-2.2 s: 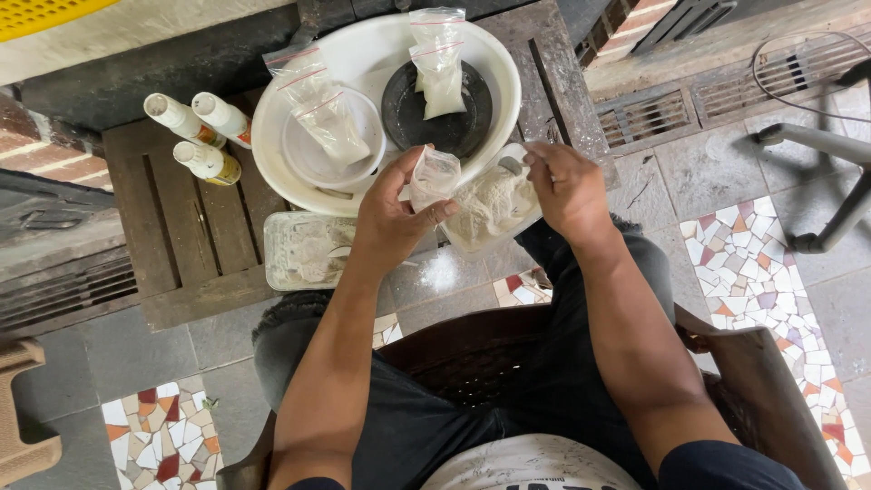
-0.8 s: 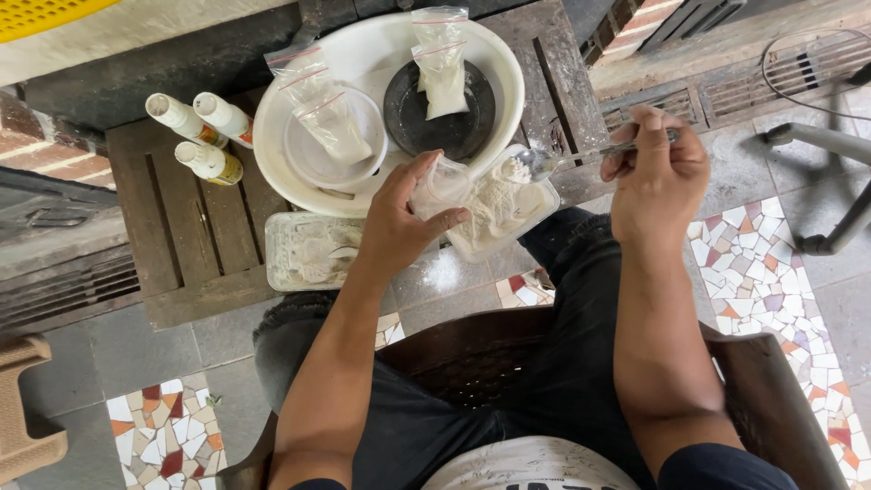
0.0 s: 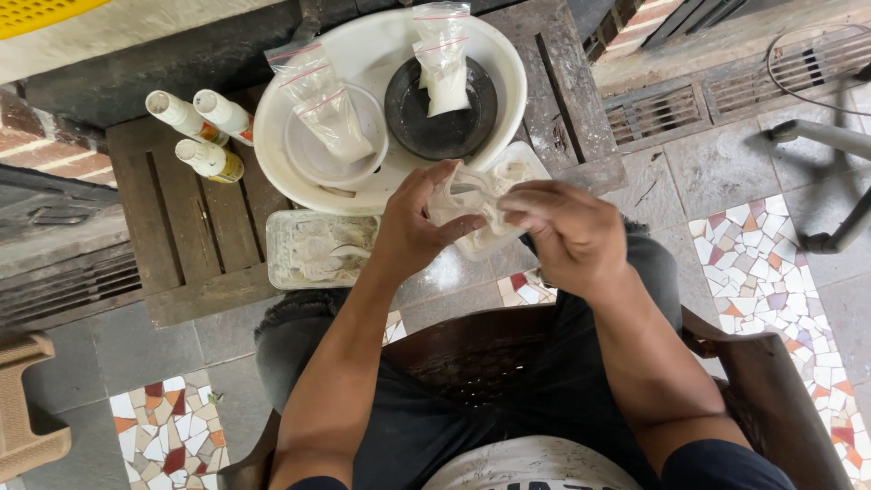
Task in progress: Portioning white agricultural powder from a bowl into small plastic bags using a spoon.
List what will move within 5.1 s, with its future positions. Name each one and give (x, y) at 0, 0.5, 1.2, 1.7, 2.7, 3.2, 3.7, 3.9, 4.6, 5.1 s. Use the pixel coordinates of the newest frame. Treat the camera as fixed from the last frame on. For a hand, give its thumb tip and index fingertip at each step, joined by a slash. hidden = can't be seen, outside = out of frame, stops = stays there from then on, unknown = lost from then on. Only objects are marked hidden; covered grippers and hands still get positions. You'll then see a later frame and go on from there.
small clear zip bag: (456, 199) (437, 179) (440, 183) (441, 183) (444, 187) (457, 201) (429, 179) (434, 182) stops
metal spoon: (495, 199) (543, 168) (544, 157) (543, 161) (583, 151) (542, 179) (554, 160) (524, 169) (552, 151) (536, 165)
left hand: (483, 220)/(457, 163) (460, 202)/(429, 155) (461, 207)/(427, 155) (461, 209)/(429, 155) (466, 211)/(435, 155) (483, 223)/(458, 167) (455, 202)/(419, 149) (459, 206)/(426, 154) stops
right hand: (509, 215)/(501, 209) (573, 138)/(558, 142) (570, 131)/(554, 134) (567, 134)/(551, 137) (645, 110)/(621, 112) (581, 158)/(569, 164) (609, 129)/(590, 131) (549, 142)/(538, 142) (587, 128)/(572, 127) (560, 139)/(547, 139)

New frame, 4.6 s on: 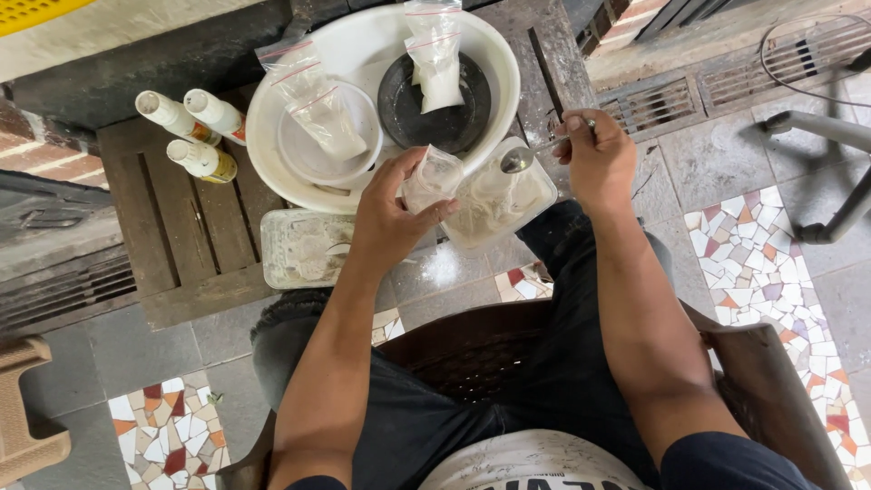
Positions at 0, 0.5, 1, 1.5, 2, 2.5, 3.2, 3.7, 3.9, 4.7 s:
small clear zip bag: (431, 180) (433, 182) (435, 182) (452, 194) (436, 182) (427, 174) stops
metal spoon: (547, 144) (531, 159) (555, 149) (555, 159) (552, 161) (501, 181) (520, 168) (510, 172) (511, 172) (519, 167)
left hand: (456, 204)/(421, 150) (456, 205)/(423, 150) (458, 207)/(427, 153) (478, 218)/(452, 162) (461, 205)/(431, 156) (452, 200)/(416, 147) stops
right hand: (582, 121)/(566, 120) (554, 133)/(541, 133) (598, 114)/(581, 116) (622, 125)/(599, 124) (623, 141)/(601, 144) (513, 158)/(506, 154) (543, 144)/(531, 139) (526, 151)/(513, 148) (529, 150)/(518, 146) (545, 142)/(533, 137)

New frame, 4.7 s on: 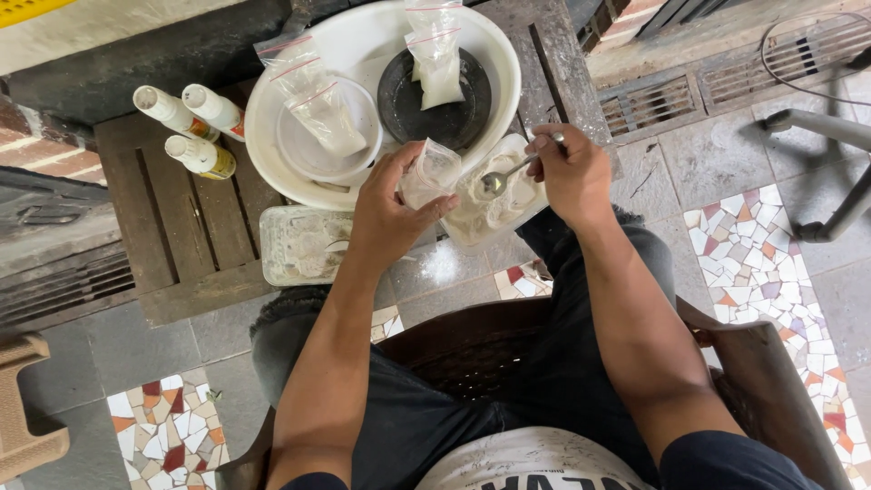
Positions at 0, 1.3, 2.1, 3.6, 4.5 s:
metal spoon: (520, 165) (559, 165) (519, 159) (527, 169) (524, 168)
left hand: (456, 201)/(418, 145) (461, 204)/(436, 158) (452, 195)/(414, 142) (458, 200)/(423, 150) (457, 201)/(423, 149)
right hand: (546, 139)/(533, 135) (631, 148)/(607, 137) (551, 131)/(538, 134) (552, 140)/(541, 137) (549, 141)/(540, 137)

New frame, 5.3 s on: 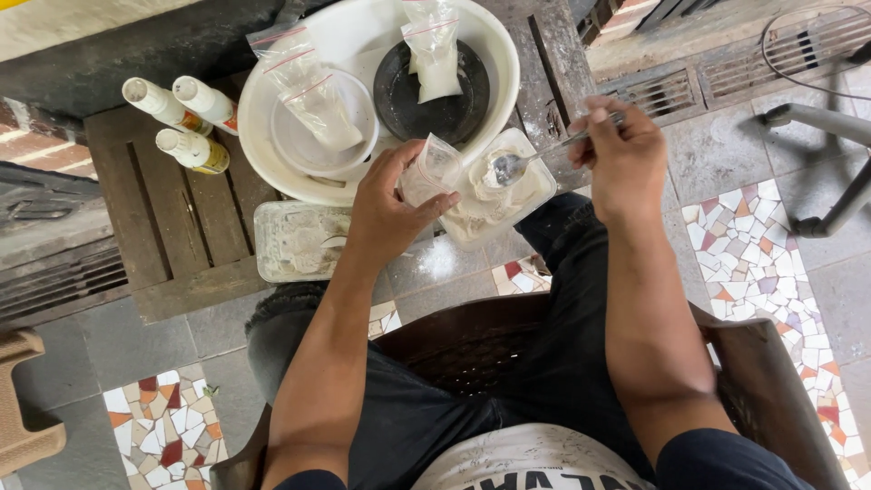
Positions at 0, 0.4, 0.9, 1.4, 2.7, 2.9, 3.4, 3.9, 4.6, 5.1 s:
small clear zip bag: (430, 171) (441, 181) (448, 185) (418, 162) (426, 169) (426, 169) (426, 170) (428, 169) (434, 174) (449, 186)
metal spoon: (553, 146) (554, 146) (498, 184) (518, 158) (519, 154) (514, 160) (522, 154) (523, 156) (561, 146) (557, 153)
left hand: (456, 199)/(423, 145) (466, 204)/(441, 150) (469, 210)/(444, 156) (446, 192)/(413, 144) (450, 198)/(418, 136) (451, 199)/(417, 135) (452, 200)/(418, 139) (451, 202)/(423, 149) (459, 202)/(435, 149) (476, 214)/(445, 155)
right hand: (603, 111)/(589, 105) (617, 109)/(605, 100) (521, 202)/(514, 191) (553, 137)/(546, 125) (540, 134)/(532, 127) (531, 138)/(524, 132) (547, 131)/(539, 122) (547, 131)/(540, 122) (605, 111)/(596, 102) (610, 121)/(607, 110)

